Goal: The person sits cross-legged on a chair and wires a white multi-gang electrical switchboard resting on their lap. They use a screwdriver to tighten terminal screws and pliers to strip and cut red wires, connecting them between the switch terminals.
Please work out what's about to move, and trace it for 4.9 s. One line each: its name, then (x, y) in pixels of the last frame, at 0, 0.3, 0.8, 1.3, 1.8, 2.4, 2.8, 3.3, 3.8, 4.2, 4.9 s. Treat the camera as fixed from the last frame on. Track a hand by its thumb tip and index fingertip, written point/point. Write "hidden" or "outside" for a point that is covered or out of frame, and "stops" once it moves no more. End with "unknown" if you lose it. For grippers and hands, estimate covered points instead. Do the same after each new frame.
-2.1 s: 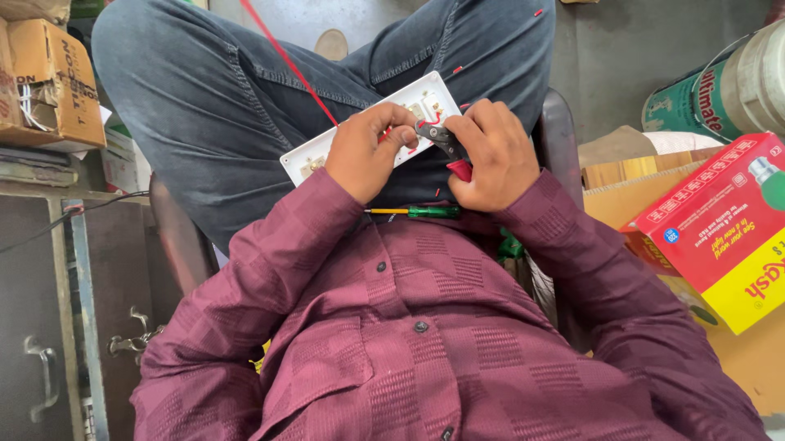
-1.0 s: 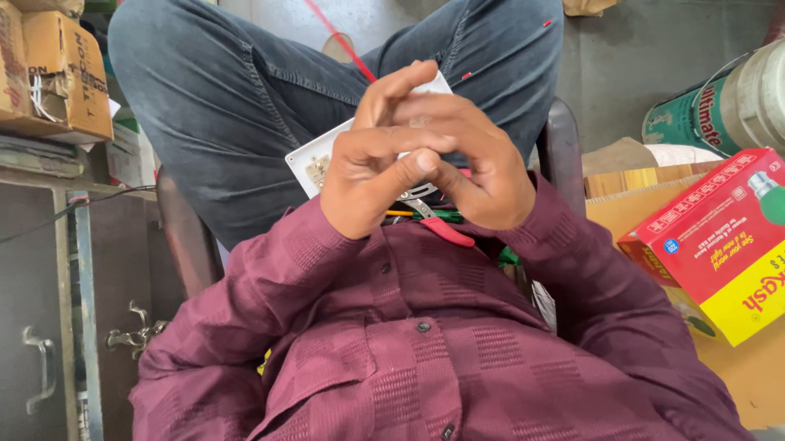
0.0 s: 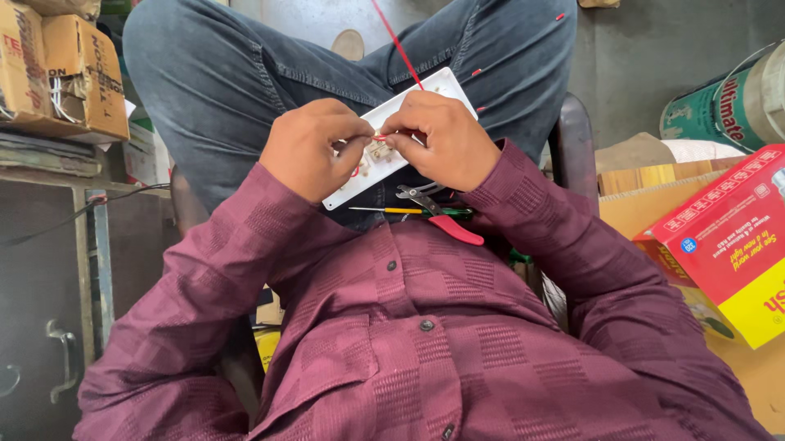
white switchboard: (385, 140) (385, 140) (385, 140) (385, 140) (385, 140) (385, 140) (385, 140) (410, 136) (420, 137) stops
long red wire: (400, 49) (400, 47) (412, 52) (405, 51) (419, 53) (428, 62) (422, 60) (459, 64) (452, 71) (440, 72) (433, 73)
left hand: (363, 141)/(369, 133) (365, 142)/(363, 135) (374, 145)/(371, 113) (386, 141)/(381, 136) (386, 145)/(383, 132) (395, 144)/(390, 149) (389, 154)/(396, 141) (391, 153)/(383, 151) (394, 168)/(401, 157) (400, 166)/(400, 159) (404, 165)/(401, 159)
right hand: (391, 143)/(389, 133) (384, 143)/(385, 134) (401, 144)/(399, 133) (403, 142)/(403, 133) (402, 143)/(404, 134) (408, 151)/(407, 140) (411, 148)/(412, 137) (414, 160)/(415, 153) (416, 164)/(418, 157) stops

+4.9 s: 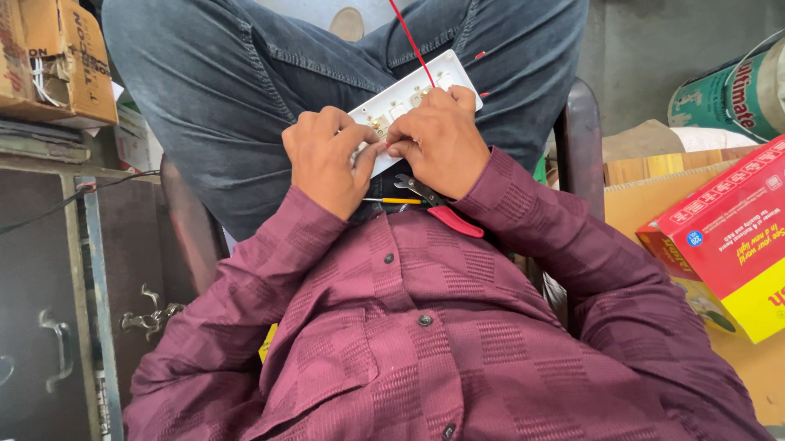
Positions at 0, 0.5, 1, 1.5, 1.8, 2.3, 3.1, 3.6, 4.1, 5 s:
white switchboard: (386, 120) (392, 117) (369, 133) (357, 150) (364, 143) (362, 139) (373, 133) (381, 130) (389, 127) (412, 126)
green and yellow screwdriver: (410, 201) (410, 201) (397, 208) (387, 225) (394, 162) (372, 143) (344, 150) (361, 153) (373, 178) (392, 214)
long red wire: (415, 47) (391, 57) (391, 57) (391, 57) (391, 57) (391, 57) (391, 57) (391, 57) (391, 57) outside
left hand: (378, 149)/(374, 142) (380, 157)/(375, 128) (357, 168)/(355, 150) (331, 167)/(338, 152) (363, 174)/(352, 154) (358, 163)/(358, 155) (366, 157)/(367, 149) (373, 154)/(378, 147) (384, 153)/(391, 144) (414, 70)/(418, 50)
right hand: (392, 151)/(395, 144) (408, 187)/(409, 185) (411, 222)/(409, 205) (396, 233)/(383, 220) (416, 179)/(417, 155) (402, 148)/(393, 145) (388, 149)/(386, 144) (406, 156)/(415, 147) (410, 158)/(410, 138) (414, 214)/(406, 195)

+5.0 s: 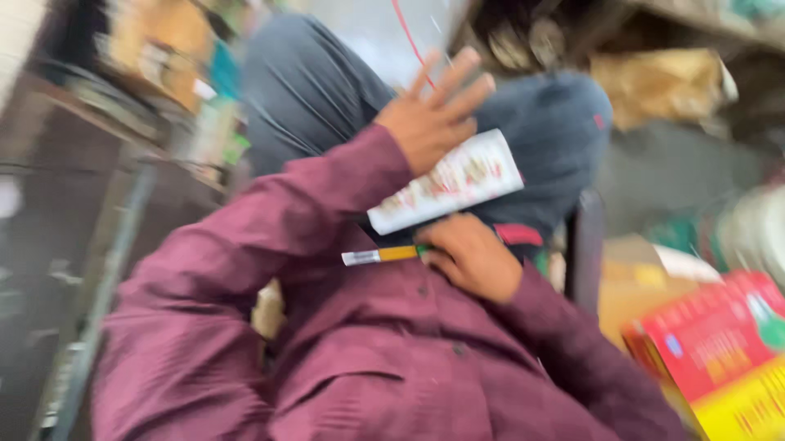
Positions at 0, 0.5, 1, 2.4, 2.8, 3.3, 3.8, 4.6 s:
white switchboard: (442, 183) (453, 160) (432, 180) (428, 174) stops
red-handled pliers: (513, 235) (513, 235) (513, 235) (527, 227) (412, 237) (389, 241) (388, 238) (482, 214)
green and yellow screwdriver: (411, 252) (431, 226) stops
long red wire: (410, 39) outside (281, 113) (252, 111) (232, 118) (229, 121) (232, 113) (355, 69)
left hand: (457, 138)/(464, 123) (416, 209)/(420, 204) (407, 241)/(407, 233) (359, 208)/(353, 204) (354, 210)/(350, 207) (346, 205)/(340, 203) (349, 206)/(345, 203) (437, 193)/(442, 189)
right hand: (425, 259)/(422, 241) (460, 180)/(461, 171) (434, 220)/(429, 203) (504, 264)/(535, 202) (431, 264)/(395, 239) (392, 254)/(374, 247) (384, 259)/(375, 251) (481, 236)/(482, 182)

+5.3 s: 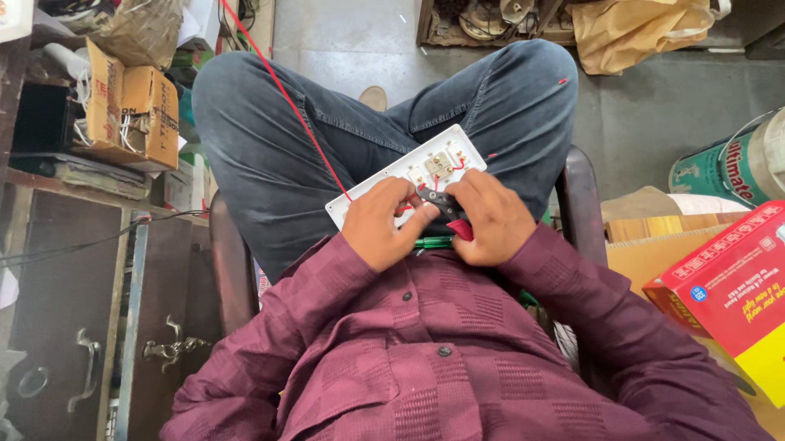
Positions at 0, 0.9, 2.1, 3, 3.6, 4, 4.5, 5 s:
white switchboard: (407, 180) (407, 180) (407, 180) (407, 180) (407, 180) (407, 180) (407, 180) (396, 200)
red-handled pliers: (453, 214) (434, 218) (444, 246) (434, 260) stops
long red wire: (290, 100) (262, 100) (250, 100) (237, 61) (426, 50) (542, 76) (459, 73) (321, 47)
left hand: (427, 211)/(412, 205) (396, 201)/(402, 186) (365, 177)/(374, 176) (361, 183)/(364, 176) (402, 199)/(401, 191) (388, 200)/(380, 176) (372, 219)/(378, 208) (375, 220)/(376, 210)
right hand: (458, 233)/(449, 192) (442, 245)/(432, 185) (446, 269)/(435, 214) (477, 56)/(480, 16) (418, 205)/(414, 194) (420, 190)/(422, 179) (403, 200)/(398, 184) (459, 131)/(423, 84)

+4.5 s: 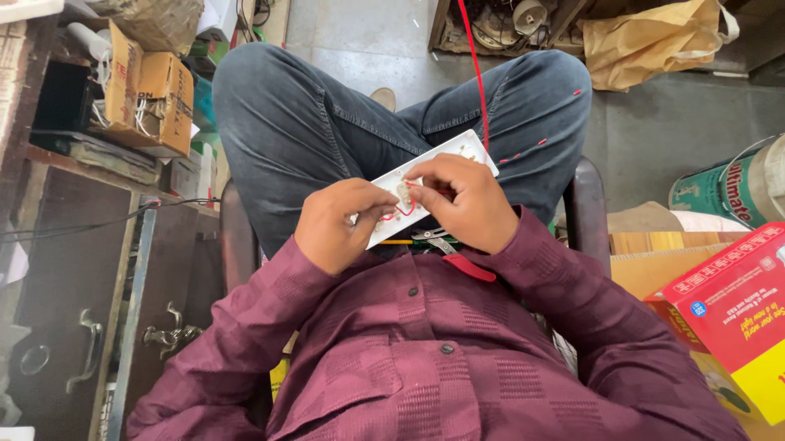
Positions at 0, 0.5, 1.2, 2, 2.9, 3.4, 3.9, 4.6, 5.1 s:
long red wire: (478, 76) (355, 42) (442, 76) (436, 95) (448, 105) (446, 108) (432, 111) (432, 111) (423, 114)
left hand: (384, 213)/(391, 202) (388, 214)/(389, 205) (378, 211)/(379, 202) (383, 212)/(384, 201) (382, 234)/(374, 218) (375, 239)/(375, 226) (376, 231)/(370, 218) (362, 232)/(365, 217) (365, 232)/(359, 226)
right hand: (415, 196)/(411, 180) (482, 129)/(449, 82) (403, 202)/(399, 197) (396, 224)/(392, 216) (400, 223)/(398, 214) (399, 230)/(393, 218) (389, 227)/(391, 218) (388, 230)/(393, 227) (383, 234)/(386, 227)

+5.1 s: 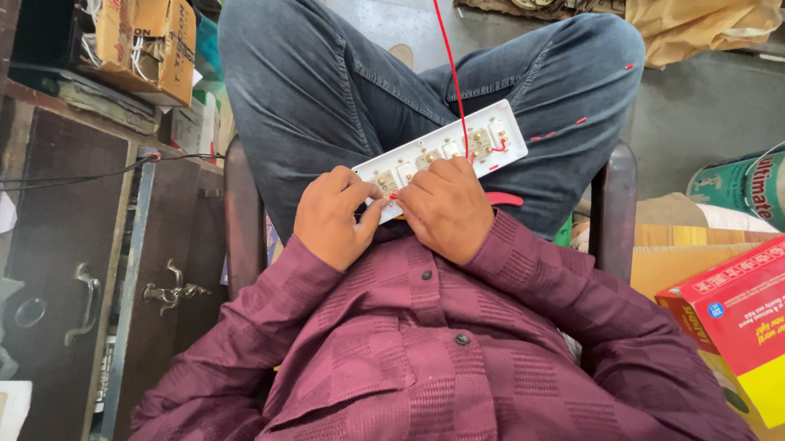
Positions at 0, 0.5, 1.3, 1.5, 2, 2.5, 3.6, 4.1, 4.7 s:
white switchboard: (439, 162) (438, 161) (435, 162) (432, 161) (432, 160) (431, 157) (432, 156) (425, 153) (424, 154)
green and yellow screwdriver: (402, 218) (402, 218) (402, 218) (402, 218) (402, 218) (402, 218) (414, 231) (417, 185) (262, 201)
long red wire: (456, 78) (453, 83) (446, 90) (445, 91) (444, 89) (334, 66) stops
left hand: (381, 205)/(376, 198) (381, 206)/(375, 200) (377, 210)/(372, 198) (376, 204)/(372, 197) (372, 204)/(372, 192) (370, 199)/(372, 179) (374, 198)/(371, 186) (375, 191)/(367, 175) (372, 192)/(367, 181)
right hand: (401, 208)/(404, 202) (397, 211)/(402, 204) (393, 209)/(393, 202) (389, 207)/(391, 200) (389, 202)/(389, 192) (441, 214)/(438, 204) (460, 237)/(450, 221) (490, 186)/(492, 169) (425, 192)/(412, 177)

